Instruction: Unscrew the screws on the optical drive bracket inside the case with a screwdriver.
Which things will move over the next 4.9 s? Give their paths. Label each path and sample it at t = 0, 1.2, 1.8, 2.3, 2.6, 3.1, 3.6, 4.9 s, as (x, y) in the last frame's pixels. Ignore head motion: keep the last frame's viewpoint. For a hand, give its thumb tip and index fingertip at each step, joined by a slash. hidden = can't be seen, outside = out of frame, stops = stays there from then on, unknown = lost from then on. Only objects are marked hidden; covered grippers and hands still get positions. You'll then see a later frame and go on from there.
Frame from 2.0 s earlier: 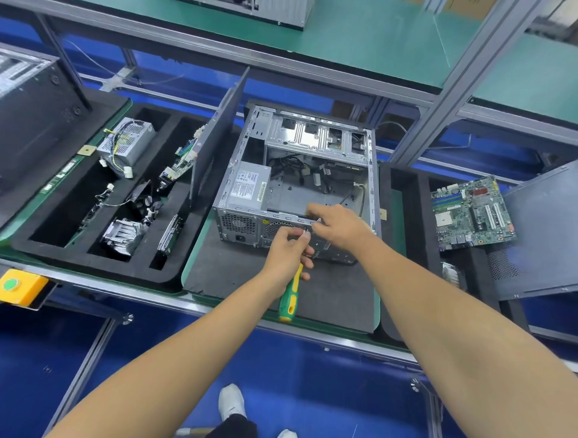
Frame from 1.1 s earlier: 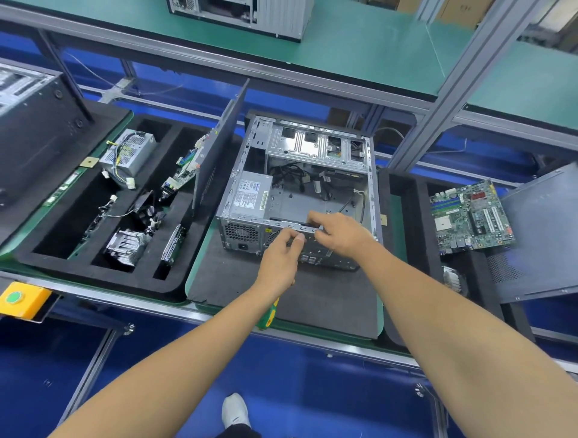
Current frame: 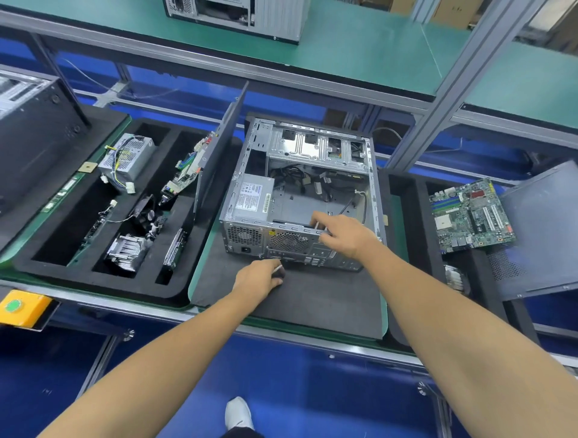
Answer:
green and yellow screwdriver: (264, 281) (345, 301) (324, 292) (320, 292) (303, 304) (288, 292) (292, 290) (299, 278)
left hand: (279, 278)/(280, 272) (366, 303)/(361, 302) (339, 291)/(336, 294) (333, 292)/(332, 295) (326, 289)/(311, 272) (301, 274)/(302, 269) (301, 268)/(306, 269) (304, 276)/(305, 278)
right hand: (323, 234)/(315, 228) (392, 295)/(394, 299) (413, 309)/(410, 317) (408, 307)/(413, 315) (420, 264)/(431, 267) (318, 242)/(315, 219) (319, 241)/(311, 232) (318, 242)/(314, 234)

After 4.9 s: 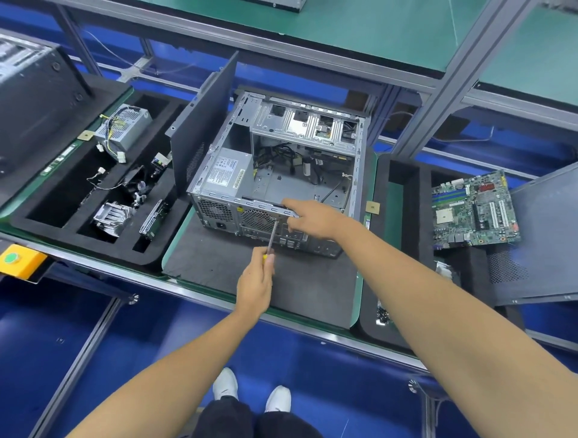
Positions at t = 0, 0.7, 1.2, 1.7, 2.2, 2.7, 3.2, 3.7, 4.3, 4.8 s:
green and yellow screwdriver: (266, 257) (264, 268) (263, 269) (263, 270) (270, 269) (273, 267) (273, 267) (272, 268) (271, 272) (266, 271)
left hand: (271, 256)/(273, 257) (270, 265)/(270, 269) (268, 265)/(270, 269) (269, 266)/(271, 269) (273, 266)/(268, 269) (278, 266)/(268, 260) (275, 264)/(271, 268) (273, 264)/(271, 270) (287, 270)/(267, 267) (277, 262)/(268, 264)

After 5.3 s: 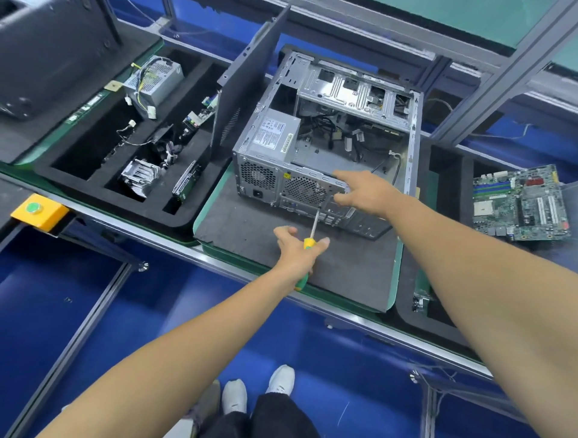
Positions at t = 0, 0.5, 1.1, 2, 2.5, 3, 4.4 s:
green and yellow screwdriver: (309, 246) (307, 244) (305, 246) (305, 245) (302, 244) (303, 247) (209, 208)
left hand: (320, 238)/(299, 237) (317, 236)/(307, 249) (315, 239)/(301, 248) (313, 239)/(301, 253) (314, 238)/(297, 246) (297, 233)/(310, 250) (219, 202)/(210, 216)
right hand: (335, 197)/(332, 172) (338, 195)/(332, 176) (338, 195)/(331, 173) (340, 194)/(331, 172) (339, 196)/(332, 171) (332, 192)/(321, 171) (246, 163)/(239, 145)

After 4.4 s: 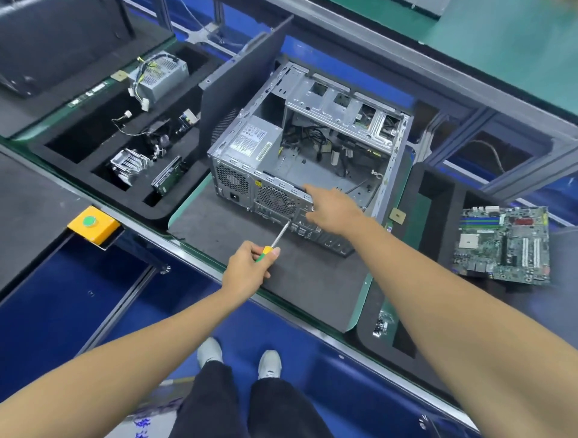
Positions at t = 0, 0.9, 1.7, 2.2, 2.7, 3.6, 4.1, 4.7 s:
left hand: (278, 248)/(264, 258) (270, 243)/(278, 266) (277, 254)/(268, 259) (270, 248)/(277, 263) (279, 253)/(261, 262) (280, 252)/(268, 261) (271, 244)/(284, 263) (268, 246)/(287, 263)

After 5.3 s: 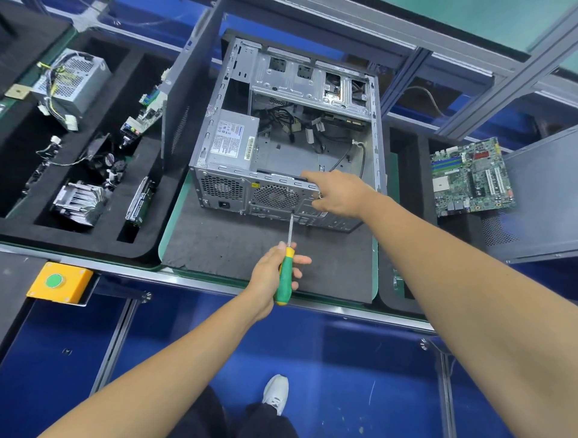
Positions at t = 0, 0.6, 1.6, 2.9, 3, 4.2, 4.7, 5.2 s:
green and yellow screwdriver: (289, 256) (287, 256) (265, 259) (305, 234) (326, 243) (354, 240) (347, 243) (339, 247)
left hand: (284, 243)/(295, 250) (278, 244)/(301, 261) (272, 262)/(263, 268) (315, 254)/(300, 243) (334, 261)/(321, 249) (357, 254)/(352, 249) (349, 257)/(346, 252) (340, 261)/(338, 255)
right hand: (316, 200)/(306, 182) (316, 199)/(303, 180) (316, 200)/(305, 182) (335, 264)/(319, 249) (337, 258)/(323, 240) unknown

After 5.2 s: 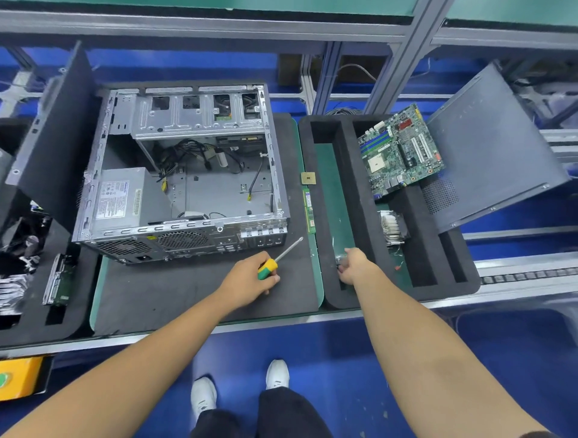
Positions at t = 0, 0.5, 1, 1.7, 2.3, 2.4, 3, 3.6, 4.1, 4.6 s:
green and yellow screwdriver: (270, 266) (267, 265) (188, 281) (148, 290) (145, 289) (143, 289) (159, 299) stops
left hand: (276, 279)/(270, 275) (275, 277)/(266, 274) (200, 282)/(194, 276) (156, 283)/(150, 258) (152, 283)/(146, 259) (152, 282)/(146, 257) (167, 295)/(163, 274) (168, 291)/(160, 268) (170, 289)/(161, 267) (170, 293)/(163, 271)
right hand: (344, 254)/(345, 256) (348, 244)/(346, 255) (236, 186)/(229, 183) (174, 229)/(150, 218) (174, 230)/(152, 218) (174, 230)/(152, 217) (181, 235)/(163, 217) (180, 235)/(167, 213) stops

